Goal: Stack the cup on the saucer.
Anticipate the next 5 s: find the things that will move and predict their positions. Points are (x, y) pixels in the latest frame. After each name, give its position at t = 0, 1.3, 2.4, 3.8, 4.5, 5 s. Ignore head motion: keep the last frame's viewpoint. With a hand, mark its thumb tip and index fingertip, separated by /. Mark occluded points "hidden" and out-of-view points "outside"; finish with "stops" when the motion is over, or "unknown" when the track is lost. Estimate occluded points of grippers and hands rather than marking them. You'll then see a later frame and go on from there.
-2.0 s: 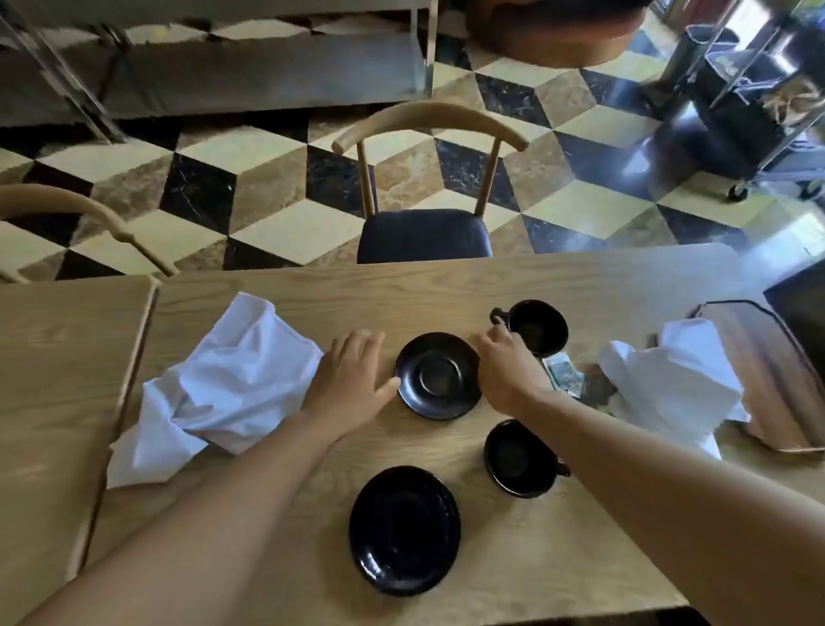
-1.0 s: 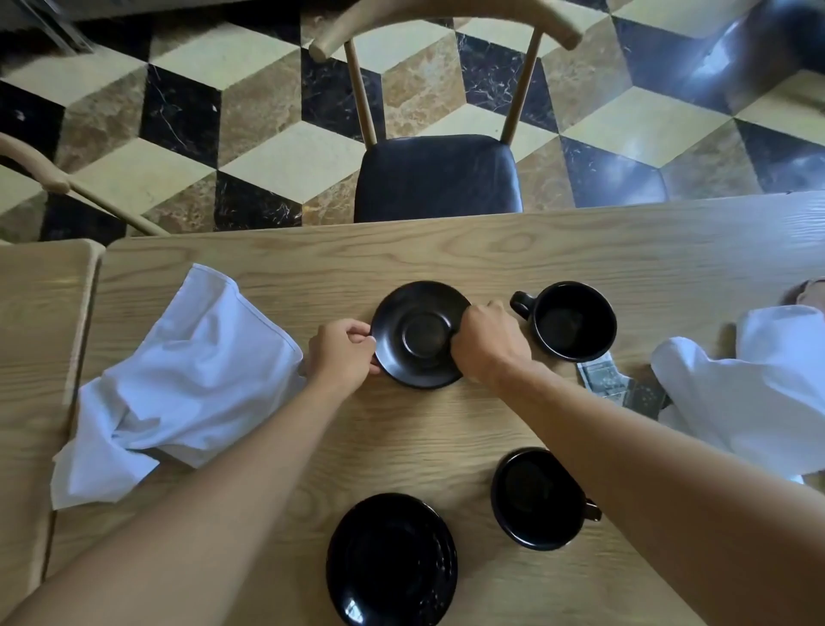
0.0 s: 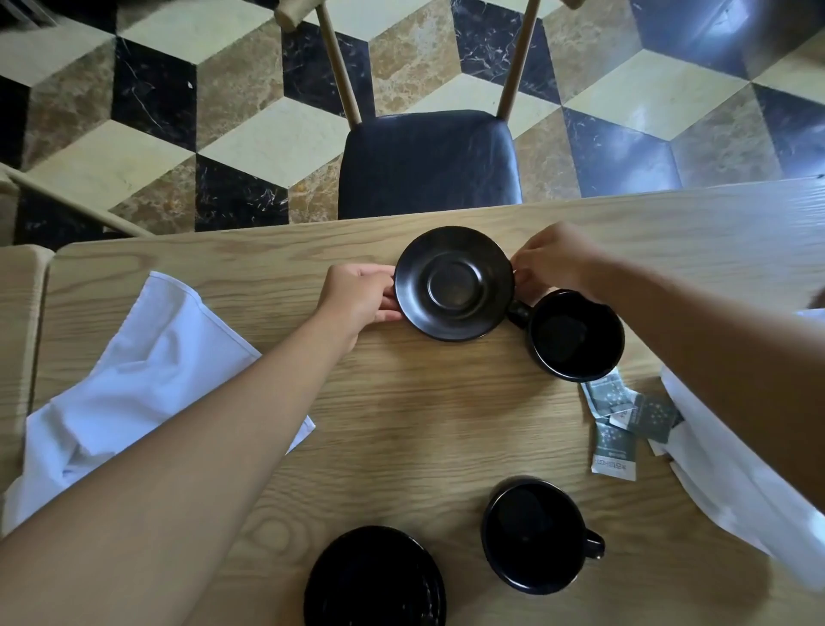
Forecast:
black saucer: (375, 587) (375, 587) (453, 601) (481, 594) stops
black cup: (534, 536) (534, 536) (534, 536) (534, 536) (534, 536) (551, 512)
left hand: (384, 290)/(403, 281) (309, 558)/(317, 550) (391, 602)/(403, 593) (406, 603)/(421, 590) (406, 587)/(421, 588) (506, 528)/(528, 505)
right hand: (520, 270)/(517, 282) (436, 576)/(446, 589) outside/(508, 579) (558, 607)/(550, 564) (620, 569)/(608, 556) (607, 554)/(602, 491)

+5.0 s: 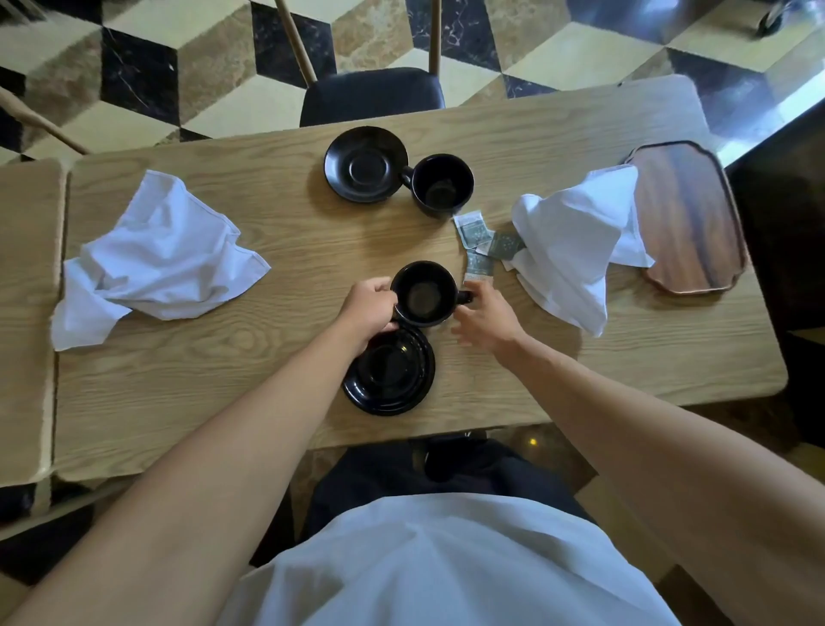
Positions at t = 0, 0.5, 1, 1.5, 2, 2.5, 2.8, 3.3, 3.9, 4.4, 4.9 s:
black cup: (424, 293) (412, 293) (386, 361) (383, 363) (384, 364) stops
black cup: (441, 185) (441, 185) (441, 185) (441, 185) (441, 185) (441, 185) (441, 185) (444, 184) (405, 139) (362, 149) (364, 149)
left hand: (392, 300)/(405, 284) (378, 309)/(399, 291) (350, 369)/(366, 348) (345, 366)/(355, 353) (345, 368)/(354, 354) (333, 331)/(345, 332) (348, 264)/(358, 267) (414, 185)/(416, 165) (369, 145)/(377, 129) (332, 161)/(335, 143) (335, 161)/(334, 146)
right hand: (457, 310)/(463, 286) (437, 312)/(436, 288) (411, 371)/(416, 352) (409, 375)/(415, 352) (415, 366)/(415, 351) (415, 333)/(429, 322) (437, 273)/(451, 266) (466, 189)/(471, 178) (428, 138)/(420, 127) (389, 143)/(379, 139) (390, 141)/(381, 140)

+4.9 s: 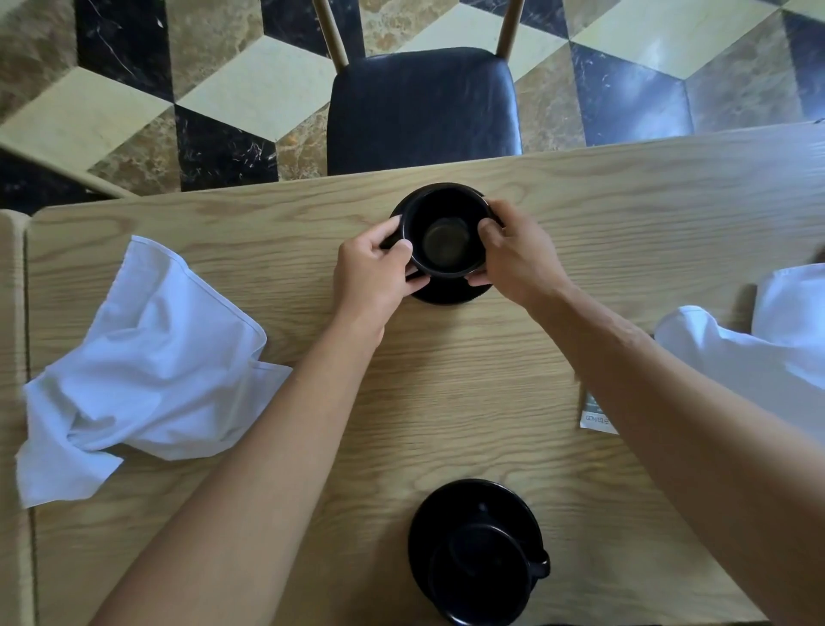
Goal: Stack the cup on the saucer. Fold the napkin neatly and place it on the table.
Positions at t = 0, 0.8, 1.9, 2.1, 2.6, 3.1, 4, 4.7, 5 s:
white cloth napkin: (148, 372) (148, 372) (148, 372) (149, 367) (179, 347) (150, 407) outside outside (158, 534)
left hand: (404, 250)/(401, 220) (358, 355)/(335, 324) (207, 449)/(230, 419) (221, 394)/(248, 358) (214, 379)/(238, 363) outside outside outside outside
right hand: (488, 222)/(469, 212) (467, 346)/(478, 320) (297, 417)/(290, 387) (294, 399)/(288, 354) (285, 407)/(304, 398) (228, 421)/(221, 433) unknown

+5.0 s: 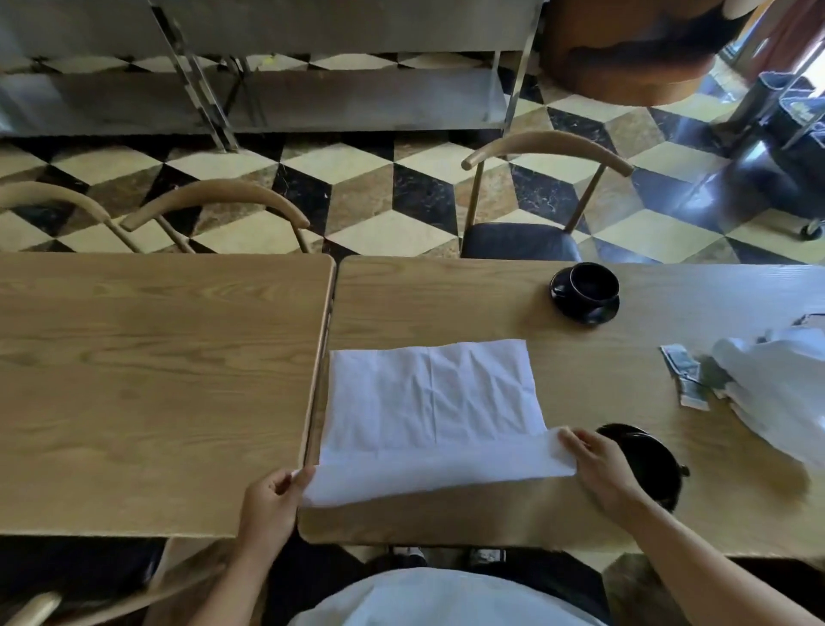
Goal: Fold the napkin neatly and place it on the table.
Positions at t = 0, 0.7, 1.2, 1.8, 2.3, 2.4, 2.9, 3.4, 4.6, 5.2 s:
white cloth napkin: (434, 419) (432, 407) (430, 396) (429, 395) (433, 396) stops
left hand: (309, 467)/(304, 493) (322, 384)/(328, 392) (320, 364)/(321, 367) (321, 365)/(320, 378) (321, 364)/(322, 373) (322, 362)/(322, 371) (327, 366)/(327, 371) (333, 369)/(331, 362) (354, 389)/(343, 369) (381, 441)/(349, 402)
right hand: (563, 433)/(561, 457) (540, 375)/(534, 384) (525, 349)/(527, 357) (513, 349)/(517, 355) (530, 354)/(531, 358) (531, 353)/(532, 357) (531, 348)/(534, 354) (526, 346)/(526, 340) (469, 364)/(474, 349) (411, 424)/(413, 395)

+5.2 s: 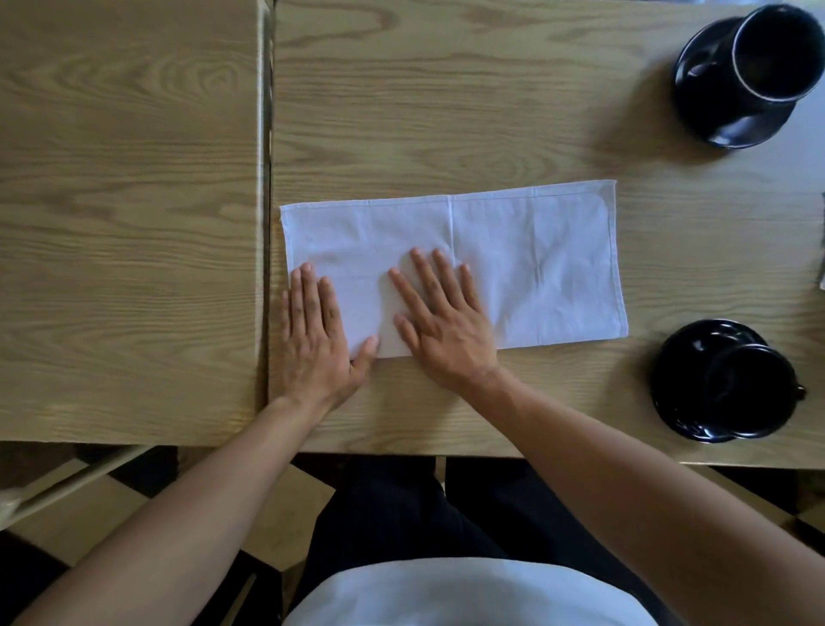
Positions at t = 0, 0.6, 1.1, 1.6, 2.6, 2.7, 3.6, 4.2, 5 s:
white cloth napkin: (454, 271) (455, 272) (453, 268) (450, 271) (461, 259) (473, 258) (541, 174) hidden (434, 178)
left hand: (369, 334)/(319, 280) (379, 341)/(321, 278) (411, 266)/(390, 215) (410, 271)/(376, 214) (561, 297)/(616, 287) (586, 295)/(638, 297) outside unknown
right hand: (410, 314)/(413, 270) (551, 292)/(578, 250) (461, 254)/(464, 209) (542, 227)/(557, 180) (608, 333)/(612, 333) (609, 331)/(610, 336) (781, 97)/(787, 95) unknown

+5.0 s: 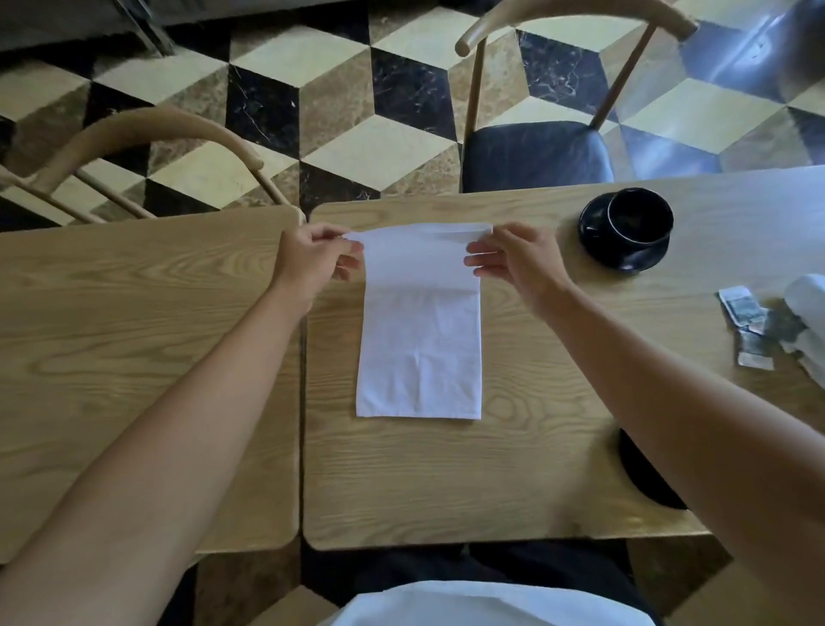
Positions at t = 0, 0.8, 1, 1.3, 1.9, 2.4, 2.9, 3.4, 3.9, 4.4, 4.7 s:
white cloth napkin: (420, 320) (419, 352) (418, 354) (420, 353) (422, 353) (421, 355) (420, 355) (420, 354) (421, 385) stops
left hand: (348, 248)/(352, 243) (358, 412)/(355, 393) (361, 411)/(355, 394) (384, 393)/(375, 366) (416, 332)/(403, 299) (385, 312)/(385, 285) (375, 315)/(374, 299) (364, 345)/(372, 327) (354, 360)/(372, 361) (356, 366)/(368, 374) (377, 377)/(375, 360)
right hand: (489, 241)/(481, 248) (475, 414)/(481, 406) (478, 415)/(480, 408) (460, 393)/(465, 367) (428, 328)/(447, 292) (457, 315)/(467, 290) (473, 329)/(474, 309) (475, 358)/(474, 339) (494, 369)/(483, 366) (496, 367)/(490, 371) (455, 373)/(458, 354)

